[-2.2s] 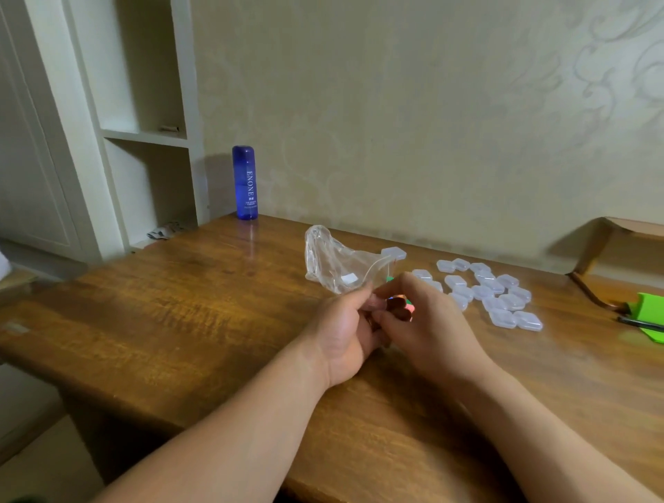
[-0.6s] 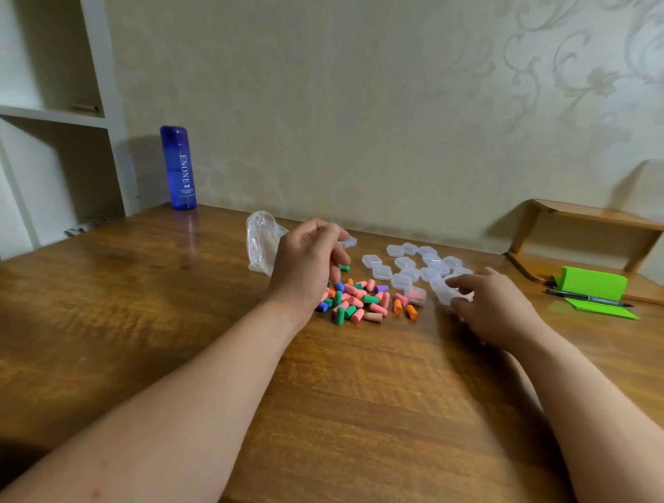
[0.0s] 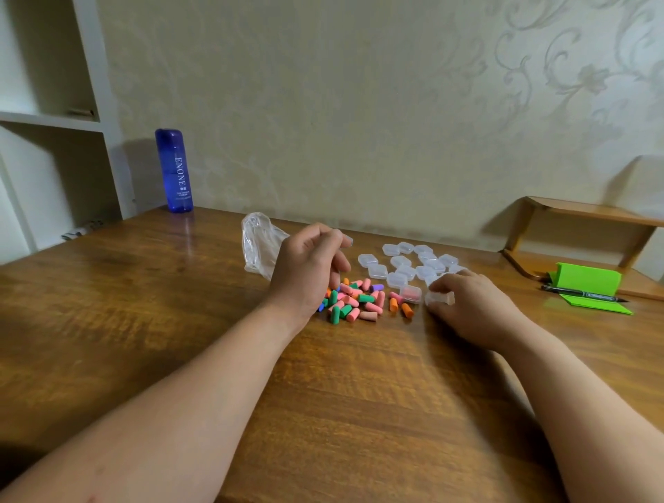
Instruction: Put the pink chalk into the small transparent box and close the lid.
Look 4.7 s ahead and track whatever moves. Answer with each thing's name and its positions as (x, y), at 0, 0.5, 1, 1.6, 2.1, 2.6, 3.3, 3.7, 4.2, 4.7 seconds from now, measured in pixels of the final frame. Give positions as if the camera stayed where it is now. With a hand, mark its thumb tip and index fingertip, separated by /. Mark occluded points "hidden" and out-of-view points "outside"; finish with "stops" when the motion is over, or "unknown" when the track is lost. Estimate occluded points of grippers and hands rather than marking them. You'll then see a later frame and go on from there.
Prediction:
small transparent box: (438, 300) (358, 245) (375, 263) (378, 273) (379, 271) (377, 284) (319, 259) (324, 260) (344, 266) (340, 267)
left hand: (335, 236)/(347, 247) (352, 231)/(356, 243) (375, 250)/(372, 249) (382, 274)/(383, 257) (366, 274)/(372, 256) (371, 308)/(397, 293) (312, 238)/(337, 255) (314, 237)/(344, 257) (334, 240)/(368, 260) (330, 239)/(364, 261)
right hand: (428, 301)/(431, 285) (353, 247)/(352, 226) (376, 254)/(378, 261) (376, 266)/(381, 273) (394, 264)/(388, 265) (384, 255)/(376, 260) (341, 317)/(355, 310) (367, 286)/(364, 288) (343, 278)/(349, 278) (369, 264)/(362, 263)

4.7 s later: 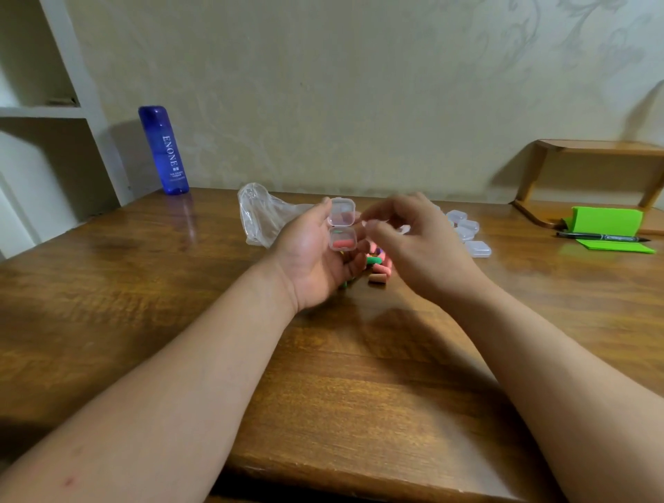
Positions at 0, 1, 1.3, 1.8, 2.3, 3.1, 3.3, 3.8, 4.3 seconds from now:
small transparent box: (342, 227) (341, 226) (349, 229) (351, 234) (355, 233) (353, 233) (355, 232) (441, 204) (440, 254)
pink chalk piece: hidden (375, 214) (350, 235) (349, 244) (355, 243) hidden hidden hidden hidden
left hand: (330, 201)/(368, 221) (325, 205)/(361, 221) (340, 204)/(375, 223) (341, 209)/(378, 227) (338, 194)/(377, 225) (361, 231)/(373, 227) (362, 233)/(373, 231) (333, 194)/(344, 202) (330, 194)/(345, 200)
right hand: (373, 221)/(365, 221) (378, 211)/(384, 214) (358, 235)/(358, 234) (355, 240)/(353, 237) (385, 202)/(365, 208) (358, 245)/(371, 204) (359, 244)/(365, 214) (436, 208)/(449, 191) (439, 255)/(445, 238)

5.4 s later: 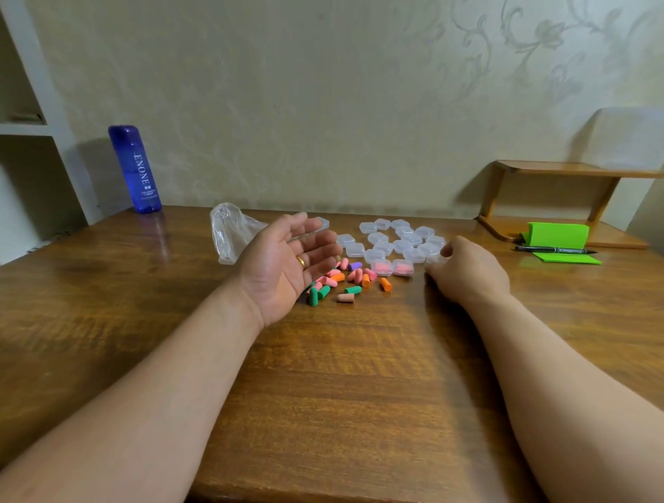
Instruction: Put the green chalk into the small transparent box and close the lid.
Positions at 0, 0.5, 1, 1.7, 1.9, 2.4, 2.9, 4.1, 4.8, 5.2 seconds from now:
small transparent box: (435, 261) (389, 236) (338, 238) (346, 244) (349, 245) (348, 250) (346, 255) (329, 267) (295, 248) (310, 250)
green chalk piece: (353, 290) (353, 290) (353, 290) (353, 290) (353, 290) (353, 290) (353, 290) (353, 290) (349, 286) (323, 246)
left hand: (306, 216)/(323, 223) (324, 227)/(332, 234) (336, 237)/(333, 243) (345, 233)/(345, 228) (348, 239)/(354, 231) (349, 238)/(356, 233) (348, 247)/(354, 242) (342, 245)/(360, 246) (288, 228)/(319, 231) (309, 228)/(337, 233)
right hand: (434, 261)/(447, 251) (381, 234)/(390, 223) (334, 249)/(339, 226) (353, 229)/(352, 240) (352, 229)/(355, 242) (350, 232)/(355, 246) (350, 242)/(354, 248) (354, 230)/(342, 240) (358, 285)/(354, 281) (337, 250)/(334, 245)

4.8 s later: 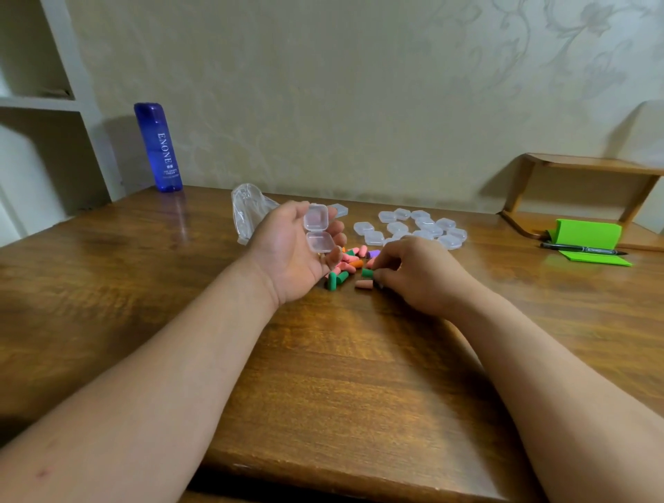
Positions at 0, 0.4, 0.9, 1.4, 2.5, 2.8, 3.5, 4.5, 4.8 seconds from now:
small transparent box: (317, 230) (333, 233) (332, 234) (306, 224) (339, 240) (338, 241) (337, 244) (346, 240) (354, 237)
green chalk piece: (368, 273) (347, 229) (332, 253) (308, 242) (338, 258) (336, 259) (337, 258) hidden hidden
green chalk piece: (333, 281) (333, 281) (333, 281) (333, 281) (340, 245) (337, 251) (339, 250) hidden hidden
left hand: (310, 211)/(341, 216) (332, 211)/(358, 219) (331, 211)/(359, 222) (299, 205)/(329, 212) (336, 218)/(363, 227) (335, 219)/(357, 230) (324, 211)/(365, 232) (351, 234)/(367, 234) (355, 232)/(377, 234)
right hand: (377, 272)/(373, 268) (360, 235)/(357, 230) (343, 244)/(339, 240) (338, 268)/(325, 256) (351, 244)/(349, 243) (348, 246)/(342, 244) (351, 223)/(343, 218) (347, 253)/(358, 210) (349, 247)/(351, 224)

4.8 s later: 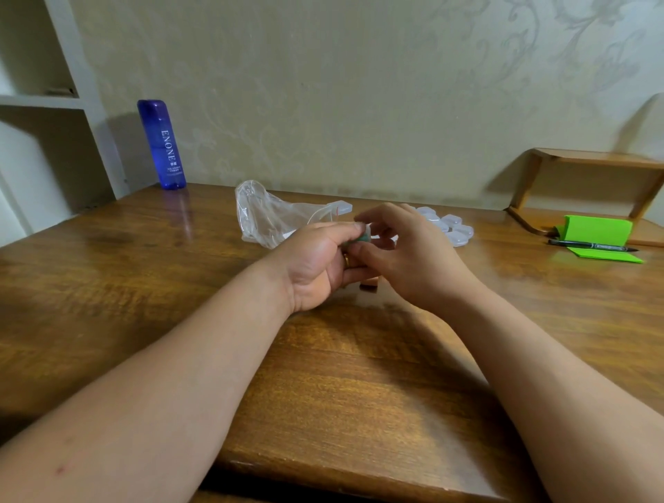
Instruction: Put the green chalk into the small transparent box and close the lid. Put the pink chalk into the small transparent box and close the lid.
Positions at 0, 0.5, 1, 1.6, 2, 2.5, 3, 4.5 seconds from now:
small transparent box: (359, 233) (452, 234) (452, 256) hidden hidden hidden hidden hidden
small transparent box: hidden (399, 242) (399, 242) (399, 242) (393, 228) (384, 205) (371, 229) (356, 254)
left hand: (360, 229)/(382, 230) (342, 204)/(351, 208) (339, 202)/(349, 207) (332, 207)/(344, 205) (329, 204)/(340, 203) (352, 213)/(355, 196) (377, 227)/(380, 212) (376, 249)/(387, 248)
right hand: (354, 243)/(356, 220) (445, 236)/(457, 219) (447, 258)/(455, 240) (429, 231)/(427, 222) (398, 239)/(407, 239) (384, 198)/(380, 199) (382, 220)/(381, 225) (372, 223)/(363, 224)

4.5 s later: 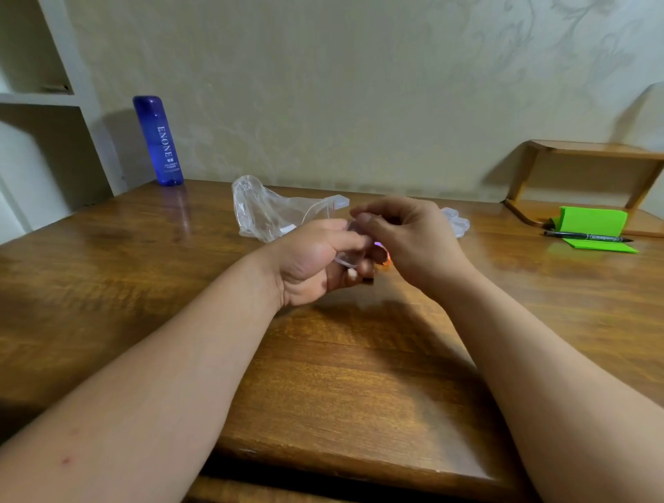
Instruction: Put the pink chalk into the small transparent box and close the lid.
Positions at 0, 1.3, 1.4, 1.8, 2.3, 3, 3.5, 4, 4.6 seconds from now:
small transparent box: (352, 247) (330, 225) (332, 224) (330, 223) (302, 212) (318, 219) (332, 224) (332, 223) (330, 230)
pink chalk piece: hidden (349, 216) (332, 228) (328, 241) (306, 229) (321, 236) (335, 242) stops
pink chalk piece: hidden hidden hidden hidden hidden hidden (334, 224) (328, 236) (332, 234)
left hand: (371, 242)/(382, 241) (327, 205)/(357, 212) (330, 204)/(357, 213) (328, 201)/(353, 208) (293, 190)/(324, 195) (313, 197)/(343, 203) (330, 204)/(356, 204) (326, 203)/(353, 210) (319, 192)/(357, 214)
right hand: (368, 216)/(358, 217) (357, 215)/(359, 218) (341, 226)/(343, 227) (332, 235)/(335, 233) (354, 246)/(340, 231) (379, 217)/(368, 214) (341, 222)/(347, 221) (333, 228)/(337, 225) (344, 210)/(334, 212)

